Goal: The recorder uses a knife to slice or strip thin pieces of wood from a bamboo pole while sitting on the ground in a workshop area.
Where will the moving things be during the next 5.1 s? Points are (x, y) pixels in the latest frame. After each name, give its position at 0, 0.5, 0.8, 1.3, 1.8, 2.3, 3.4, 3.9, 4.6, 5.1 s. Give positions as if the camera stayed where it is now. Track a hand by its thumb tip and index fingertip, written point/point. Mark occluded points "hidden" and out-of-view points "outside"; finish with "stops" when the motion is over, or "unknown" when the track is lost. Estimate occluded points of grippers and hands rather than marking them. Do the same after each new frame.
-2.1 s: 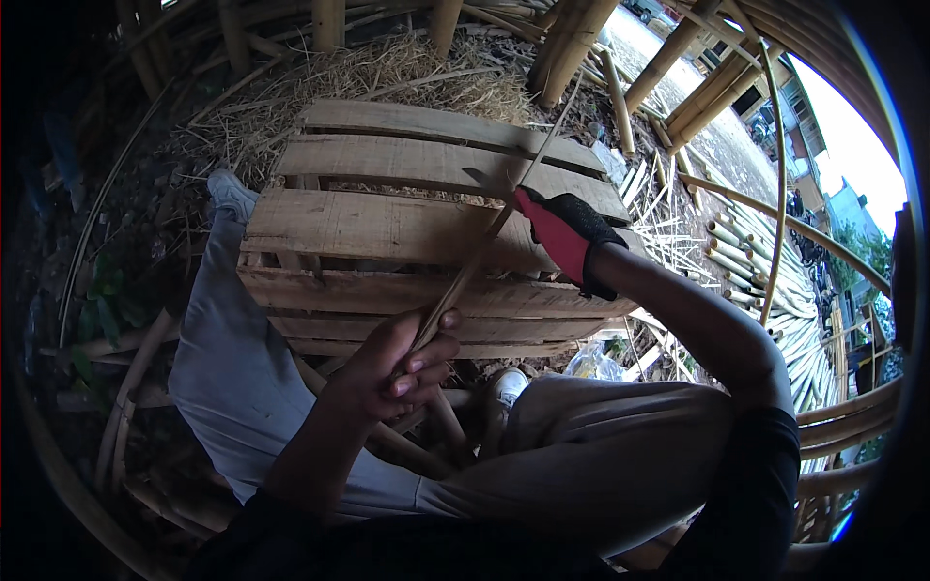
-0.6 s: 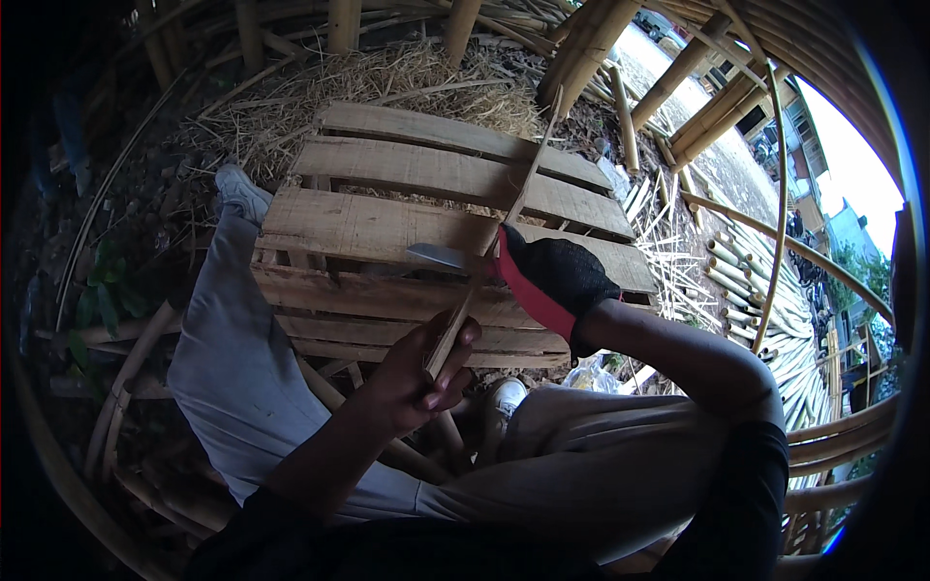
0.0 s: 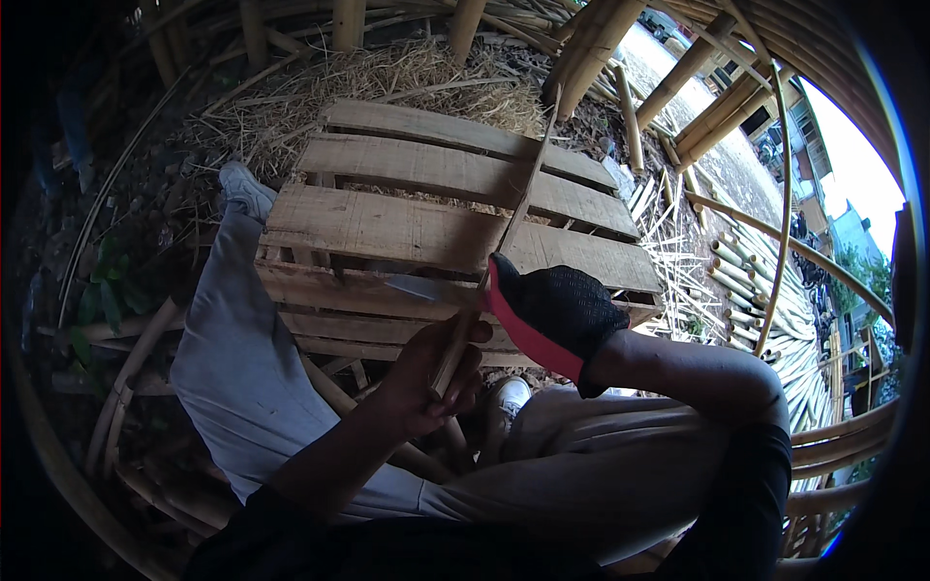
long flat bamboo strip: (503, 244) (521, 232) (528, 214) (534, 199) (536, 185) (494, 158) (506, 185) (508, 158) (421, 203) (435, 245)
knife with pink handle: (465, 296) (485, 281) (496, 265) (501, 264) (493, 272) (538, 230) (672, 229) (677, 146) (681, 121) (537, 215)
thin bamboo sliver: hidden hidden hidden hidden hidden (531, 173) (608, 163) hidden hidden (525, 177)
left hand: (456, 313)/(477, 334) (502, 247)/(529, 276) (526, 203)/(541, 219) (532, 197)/(541, 212) (540, 178)/(550, 194) (487, 117)/(506, 148) (493, 221)/(485, 187) (554, 201)/(513, 169) (488, 208)/(451, 195) (469, 239)/(447, 237)
right hand: (499, 282)/(502, 287) (531, 281)/(534, 280) (540, 260)/(531, 238) (542, 243)/(541, 248) (547, 291)/(542, 278) (566, 250)/(550, 191) (649, 222)/(606, 183) (656, 159)/(651, 136) (677, 148)/(668, 147) (558, 240)/(570, 218)

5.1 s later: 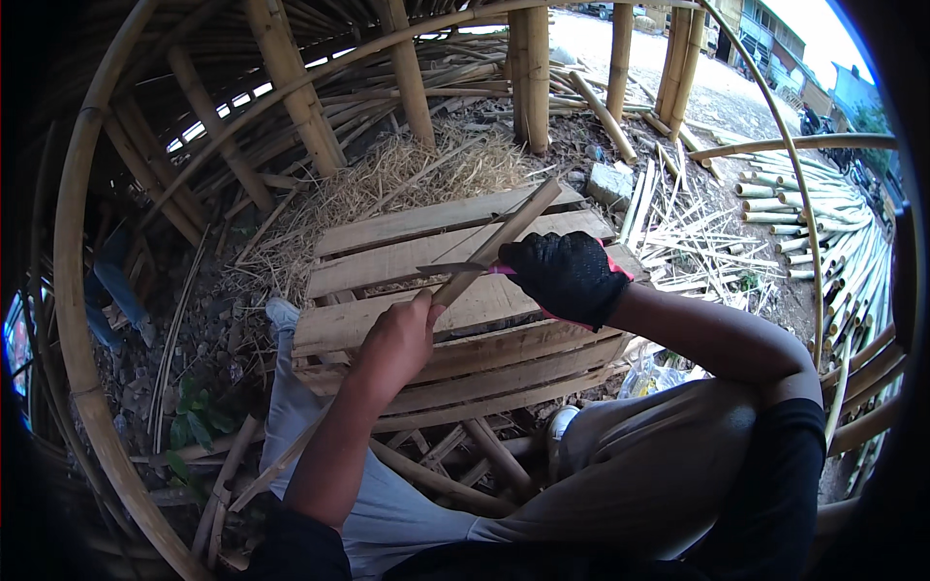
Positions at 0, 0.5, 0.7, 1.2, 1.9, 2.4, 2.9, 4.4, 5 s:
long flat bamboo strip: (414, 322) (400, 356) (405, 362) (384, 327) (428, 345) (447, 348) (470, 363) (453, 381) (452, 378)
knife with pink handle: (482, 267) (498, 245) (511, 252) (661, 142) (475, 270) (498, 235) (508, 239) (471, 345) (472, 348)
thin bamboo sliver: (462, 241) hidden hidden hidden (375, 287) stops
left hand: (437, 309)/(424, 312) (432, 329)/(418, 333) (439, 337)/(423, 341) (407, 312)/(393, 326) (455, 329)/(438, 341) (441, 404)/(433, 409) (448, 388)/(466, 415) (435, 369)/(462, 402) (443, 367)/(471, 403)
right hand: (510, 280)/(513, 257) (507, 261)/(526, 259) (522, 246)/(547, 260) (643, 143)/(658, 164) (475, 295)/(502, 264) (488, 262)/(516, 234) (505, 250)/(520, 232) (484, 357)/(491, 349) (484, 361)/(491, 348)

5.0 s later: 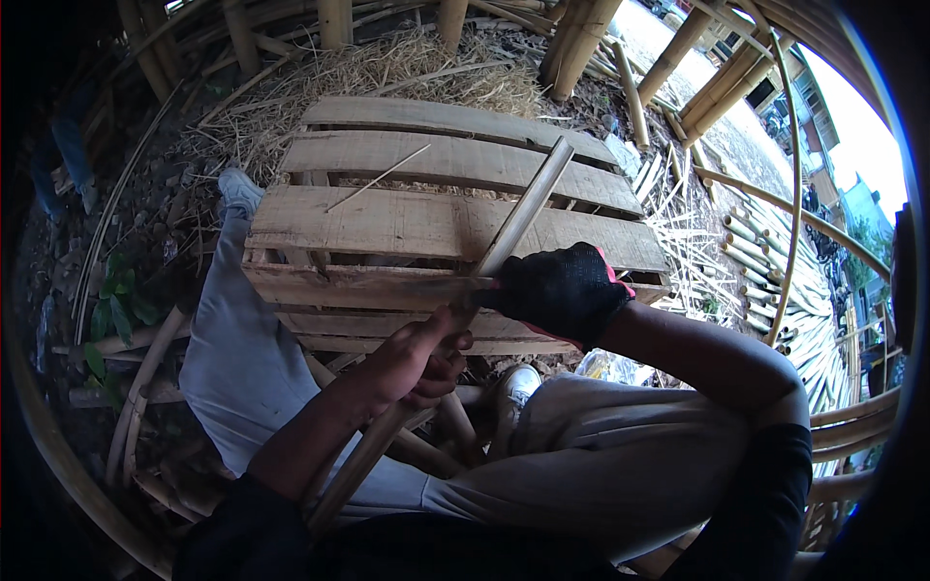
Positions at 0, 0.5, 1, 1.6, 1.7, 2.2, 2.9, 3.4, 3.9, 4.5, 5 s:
knife with pink handle: (480, 285) (500, 265) (518, 233) (518, 216) (503, 232) (506, 210) (496, 229) (512, 220) (512, 210) (517, 212) (506, 215)
left hand: (448, 301)/(465, 351) (450, 304)/(468, 348) (462, 292)/(476, 334) (460, 279)/(474, 322) (464, 279)/(475, 325) (461, 290)/(478, 331) (446, 291)/(461, 339) (459, 298)/(475, 339) (461, 286)/(476, 326) (454, 290)/(468, 331) (455, 290)/(472, 334)
right hand: (493, 304)/(498, 290) (509, 281)/(528, 268) (527, 250)/(549, 241) (522, 237)/(544, 231) (512, 251)/(525, 245) (526, 178)/(559, 199) (514, 199)/(544, 239) (525, 193)/(553, 218) (519, 188)/(545, 205) (530, 194)/(556, 228) (512, 202)/(536, 224)

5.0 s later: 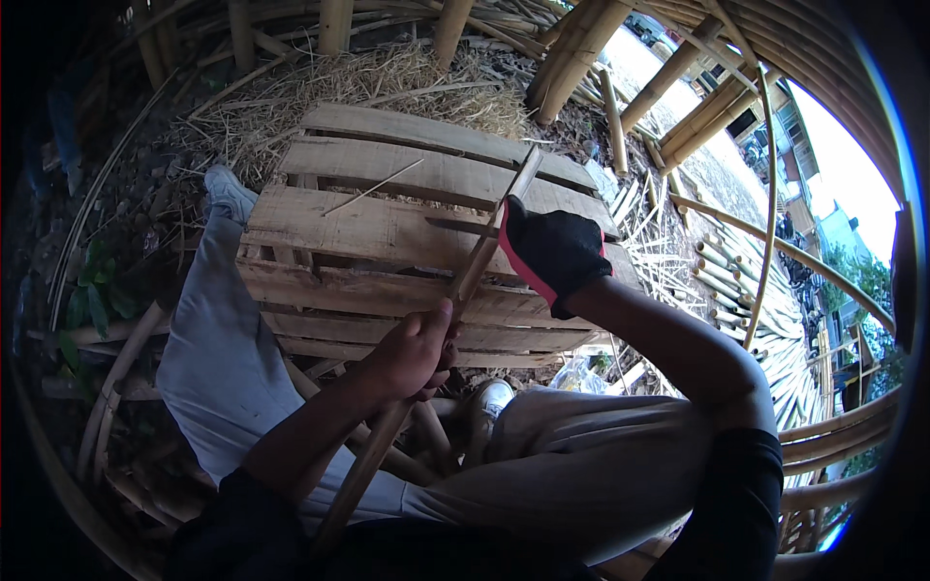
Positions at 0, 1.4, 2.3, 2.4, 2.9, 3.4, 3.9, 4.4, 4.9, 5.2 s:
long flat bamboo strip: (440, 334) (433, 333) (450, 334) (448, 336) (436, 356) (432, 358) (439, 338) stops
knife with pink handle: (494, 231) (491, 224) (615, 157) (593, 154) (445, 187) (479, 120) (507, 194) (514, 215) (495, 233) (499, 215)
right hand: (502, 218)/(522, 241) (513, 186)/(536, 217) (625, 163)/(628, 182) (594, 158)/(604, 168) (451, 197)/(463, 187) (467, 135)/(477, 134) (517, 213)/(529, 201) (525, 231)/(532, 244) (508, 231)/(530, 263) (510, 211)/(529, 243)

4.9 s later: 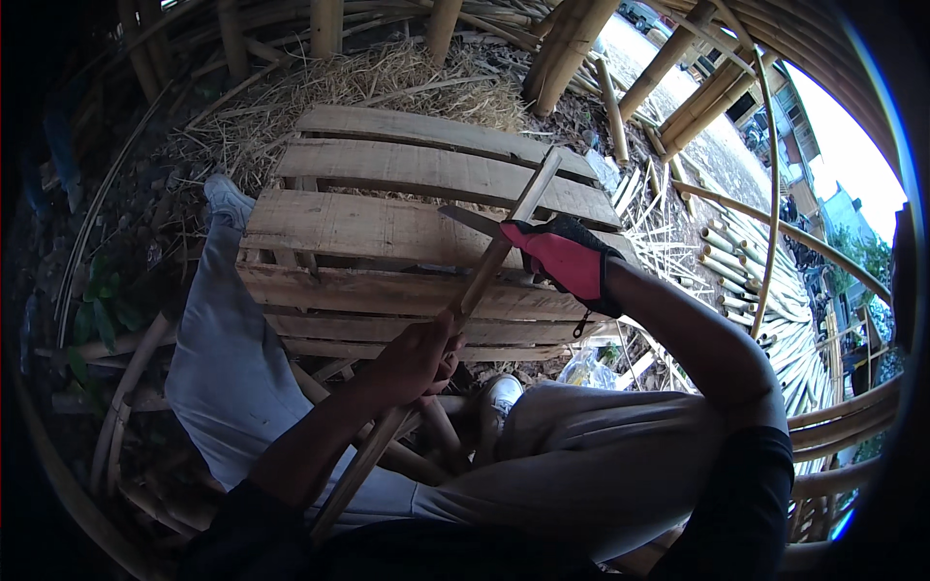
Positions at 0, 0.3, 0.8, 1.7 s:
knife with pink handle: (497, 229) (500, 212) (519, 200) (508, 257)
right hand: (510, 228)/(533, 258) (511, 207)/(532, 239) (533, 204)/(550, 242) (517, 272)/(526, 266)

